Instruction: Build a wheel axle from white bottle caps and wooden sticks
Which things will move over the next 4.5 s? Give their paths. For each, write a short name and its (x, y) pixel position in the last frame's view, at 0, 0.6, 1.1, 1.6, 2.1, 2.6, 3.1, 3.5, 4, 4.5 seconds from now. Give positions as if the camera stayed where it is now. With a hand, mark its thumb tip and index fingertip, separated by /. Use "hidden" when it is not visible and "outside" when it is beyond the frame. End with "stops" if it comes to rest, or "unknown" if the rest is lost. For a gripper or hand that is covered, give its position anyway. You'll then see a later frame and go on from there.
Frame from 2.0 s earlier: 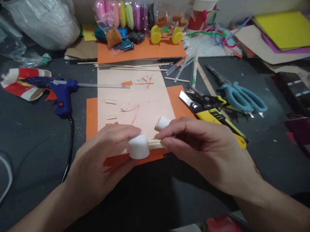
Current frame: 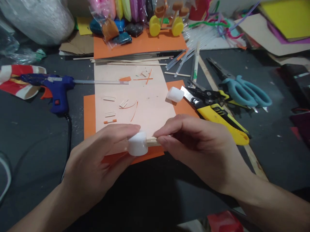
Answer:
white bottle cap: (138, 144) (136, 141) (136, 139) stops
bundle of short wooden sticks: (153, 141) (150, 139) (149, 137) (148, 137) (147, 136) (147, 133) (147, 135) (148, 134) (149, 133) (147, 136)
left hand: (131, 148)/(136, 132) (133, 144)/(138, 131) (138, 142)/(138, 134) (138, 141)/(138, 136) (135, 141)/(136, 135) (134, 139)/(134, 132) (137, 140)/(136, 134) stops
right hand: (160, 136)/(159, 143) (156, 134)/(154, 140) (149, 133)/(151, 139) (146, 132)/(150, 138) (146, 131)/(150, 137) (150, 130)/(150, 130) (150, 132)/(153, 136) (150, 131)/(153, 135) (150, 130)/(151, 133) (148, 133)/(152, 136)

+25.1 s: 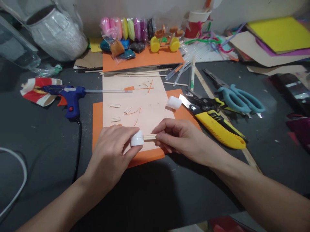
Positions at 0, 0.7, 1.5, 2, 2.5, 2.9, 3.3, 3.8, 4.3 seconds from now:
white bottle cap: (137, 138) (136, 137) (138, 136) (138, 137) (138, 137) (138, 137) (138, 137) (139, 138) (134, 131)
bundle of short wooden sticks: (150, 137) (149, 134) (150, 132) (150, 132) (150, 132) (150, 132) (150, 132) (150, 130) (149, 127)
white bottle cap: (174, 103) (174, 103) (174, 103) (174, 103) (174, 103) (174, 103) (174, 107) (166, 119) (175, 125)
left hand: (138, 140)/(139, 136) (136, 139)/(137, 133) (138, 141)/(136, 128) (125, 133)/(127, 120) (119, 133)/(121, 121) (75, 115)/(70, 99) (96, 117)/(96, 105) (144, 150)/(147, 120) (136, 138)/(135, 129)
right hand: (155, 135)/(157, 138) (162, 123)/(164, 128) (189, 102)/(184, 102) (199, 98)/(193, 101) (198, 98)/(194, 95) (186, 106)/(173, 98) (180, 109)/(173, 106) (173, 127)/(174, 116) (172, 129)/(173, 112)

